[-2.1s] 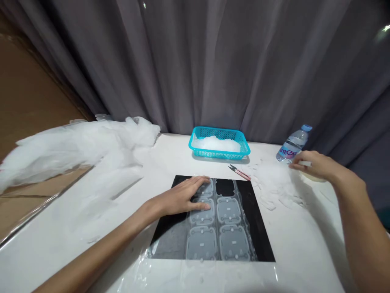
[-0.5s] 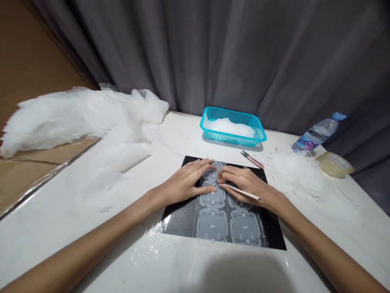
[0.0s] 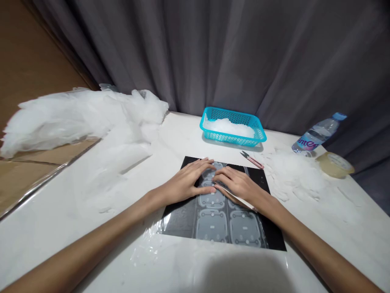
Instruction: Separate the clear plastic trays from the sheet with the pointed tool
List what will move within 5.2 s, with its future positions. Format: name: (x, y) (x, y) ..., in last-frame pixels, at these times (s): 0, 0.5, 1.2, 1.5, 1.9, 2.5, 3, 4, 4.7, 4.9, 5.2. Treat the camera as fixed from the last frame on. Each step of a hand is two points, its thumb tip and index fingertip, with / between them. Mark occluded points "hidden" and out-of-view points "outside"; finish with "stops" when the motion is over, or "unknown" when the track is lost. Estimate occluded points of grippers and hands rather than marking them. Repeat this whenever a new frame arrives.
white pointed craft tool: (238, 199) (241, 193) (286, 142) (271, 159) (278, 159) (247, 182) (244, 191) (247, 176) (262, 197) (265, 195) (270, 191)
clear plastic tray: (211, 173) (212, 170) (249, 138) (224, 160) (208, 170) (204, 180) (202, 178) (180, 166) (204, 186) (205, 185) (210, 188)
left hand: (216, 191)/(216, 167) (218, 180)/(203, 186) (213, 184)/(199, 189) (217, 180)/(206, 157) (220, 173)/(212, 172) (218, 172)/(201, 173) (216, 168)/(209, 170) (197, 155)/(191, 158) (215, 170)/(210, 175) (215, 170)/(209, 175) (218, 172)/(214, 179)
right hand: (217, 185)/(214, 182) (221, 180)/(216, 178) (262, 132)/(259, 134) (238, 160)/(235, 165) (245, 147)/(235, 150) (221, 176)/(218, 178) (221, 175)/(222, 179) (224, 167)/(226, 173) (219, 184)/(219, 183) (221, 181)/(222, 183) (225, 177)/(226, 184)

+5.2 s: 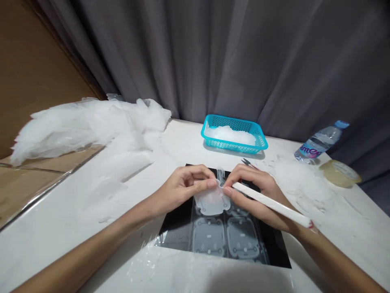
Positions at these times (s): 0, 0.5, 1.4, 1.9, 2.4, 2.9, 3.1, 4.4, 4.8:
white pointed craft tool: (272, 204) (273, 190) (265, 185) (270, 179) (278, 129) (267, 194) (259, 223) (222, 168) (256, 262)
clear molded plastic sheet: (226, 228) (226, 228) (226, 228) (226, 228) (228, 226) (223, 225) (223, 226) (210, 208) (211, 205)
clear plastic tray: (211, 198) (214, 196) (216, 197) (225, 187) (261, 122) hidden hidden hidden hidden
left hand: (219, 183)/(215, 189) (218, 179)/(215, 189) (218, 178)/(214, 188) (219, 181)/(217, 186) (224, 221)/(228, 199) (222, 217)/(222, 189) (216, 210)/(208, 186) (244, 215)/(235, 202) (203, 203)/(208, 181)
right hand: (225, 189)/(227, 195) (230, 178)/(230, 186) (227, 183)/(229, 188) (233, 171)/(234, 176) (264, 116)/(261, 123) (247, 179)/(250, 185) (244, 202)/(244, 193) (202, 165)/(202, 171) (219, 240)/(221, 231)

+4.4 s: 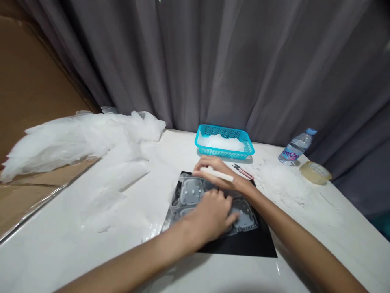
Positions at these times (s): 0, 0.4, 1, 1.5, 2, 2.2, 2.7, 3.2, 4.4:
white pointed craft tool: (216, 173) (249, 255) (281, 238) (265, 214) (243, 207) (243, 210) (239, 213) (241, 222) (270, 160)
clear molded plastic sheet: (207, 208) (208, 207) (219, 220) (220, 220) (217, 223) (217, 224) (217, 223) (218, 223) (213, 225)
clear plastic tray: hidden (233, 187) (223, 189) (220, 191) (213, 191) (215, 191) (214, 190) (214, 190) (246, 155)
clear plastic tray: hidden (241, 204) (242, 200) (239, 202) (231, 199) (231, 198) (225, 189) stops
left hand: (237, 214)/(229, 204) (200, 206)/(205, 186) (205, 252)/(198, 227) (216, 228)/(217, 206) (213, 211)/(211, 203) (212, 209)/(216, 189) (214, 211)/(215, 189) (213, 211)/(215, 189) (210, 205)/(206, 204)
right hand: (199, 172)/(199, 177) (216, 239)/(218, 231) (245, 228)/(248, 232) (247, 196)/(252, 203) (224, 202)/(220, 198) (220, 205)/(221, 206) (218, 207)/(218, 208) (220, 206)/(220, 211) (247, 155)/(244, 159)

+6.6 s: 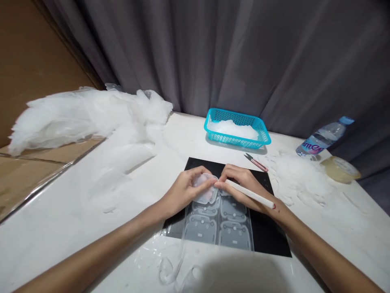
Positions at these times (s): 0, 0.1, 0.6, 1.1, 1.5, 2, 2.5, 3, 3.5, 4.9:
white pointed craft tool: (249, 193) (251, 193) (254, 193) (261, 170) (266, 211) (280, 214) (272, 212) (270, 207) (275, 201) (279, 190)
clear molded plastic sheet: (218, 219) (218, 219) (219, 219) (223, 217) (223, 217) (224, 220) (227, 223) (225, 221) (229, 218) (228, 206)
clear plastic tray: (205, 190) (205, 189) (205, 194) (201, 198) (205, 200) (212, 206) (217, 207) (220, 202) (221, 202) hidden
left hand: (217, 180)/(213, 183) (217, 178)/(213, 182) (215, 181)/(213, 186) (216, 185)/(213, 193) (217, 186)/(215, 195) (220, 188)/(220, 197) (221, 189)/(225, 193) (220, 187)/(227, 187) (221, 190)/(226, 190) (239, 200)/(237, 181)
right hand: (216, 184)/(222, 189) (217, 184)/(223, 188) (222, 183)/(225, 189) (239, 157)/(236, 158) (230, 192)/(225, 195) (252, 193)/(250, 191) (248, 193)/(244, 186) (248, 186)/(243, 180) (254, 183)/(249, 177) (255, 182)/(253, 181)

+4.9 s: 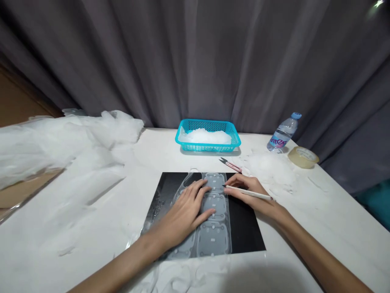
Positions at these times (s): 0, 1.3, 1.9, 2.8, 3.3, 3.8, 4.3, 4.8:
white pointed craft tool: (249, 192) (238, 205) (238, 206) (241, 208) (237, 207) (278, 133) (257, 189) (263, 196)
clear molded plastic sheet: (201, 220) (201, 224) (201, 225) (201, 224) (198, 225) (198, 227) stops
clear plastic tray: (214, 182) (214, 182) (214, 182) (214, 182) (211, 185) (248, 123) (214, 207) (211, 206)
left hand: (214, 210)/(212, 190) (211, 217)/(214, 201) (212, 216)/(214, 204) (212, 216)/(215, 204) (211, 217)/(214, 205) (209, 215)/(213, 205) (212, 207)/(212, 209) (212, 205)/(211, 209)
right hand: (226, 189)/(226, 187) (217, 201)/(216, 200) (219, 200)/(220, 201) (221, 200)/(219, 202) (215, 200)/(214, 198) (250, 122)/(251, 127) (231, 190)/(223, 186) (230, 186)/(225, 192)

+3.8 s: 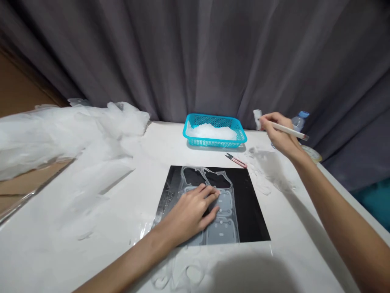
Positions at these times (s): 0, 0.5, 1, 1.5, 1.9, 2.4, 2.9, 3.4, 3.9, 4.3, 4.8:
white pointed craft tool: (286, 130) (266, 182) (271, 189) (266, 197) (269, 198) (268, 198) (269, 199) (265, 199) (269, 201) (270, 208) (268, 206)
clear plastic tray: (258, 120) (225, 198) (222, 197) (221, 197) (220, 196) (218, 198) (218, 198) (216, 199) (221, 197) stops
left hand: (217, 205)/(220, 197) (222, 197)/(222, 200) (222, 196)/(220, 200) (220, 193)/(218, 194) (219, 191)/(217, 193) (219, 192)/(216, 194) (219, 192)/(215, 193) (219, 193)/(216, 197) (221, 201)/(217, 187) (220, 201)/(217, 186) (218, 193)/(209, 186)
right hand: (260, 119)/(259, 124) (241, 182)/(232, 179) (239, 178)/(233, 185) (232, 185)/(232, 195) (235, 188)/(232, 194) (232, 190)/(232, 198) (233, 191)/(233, 199) (230, 190)/(231, 198) (232, 188)/(236, 198) (232, 191)/(238, 203) (231, 190)/(237, 202)

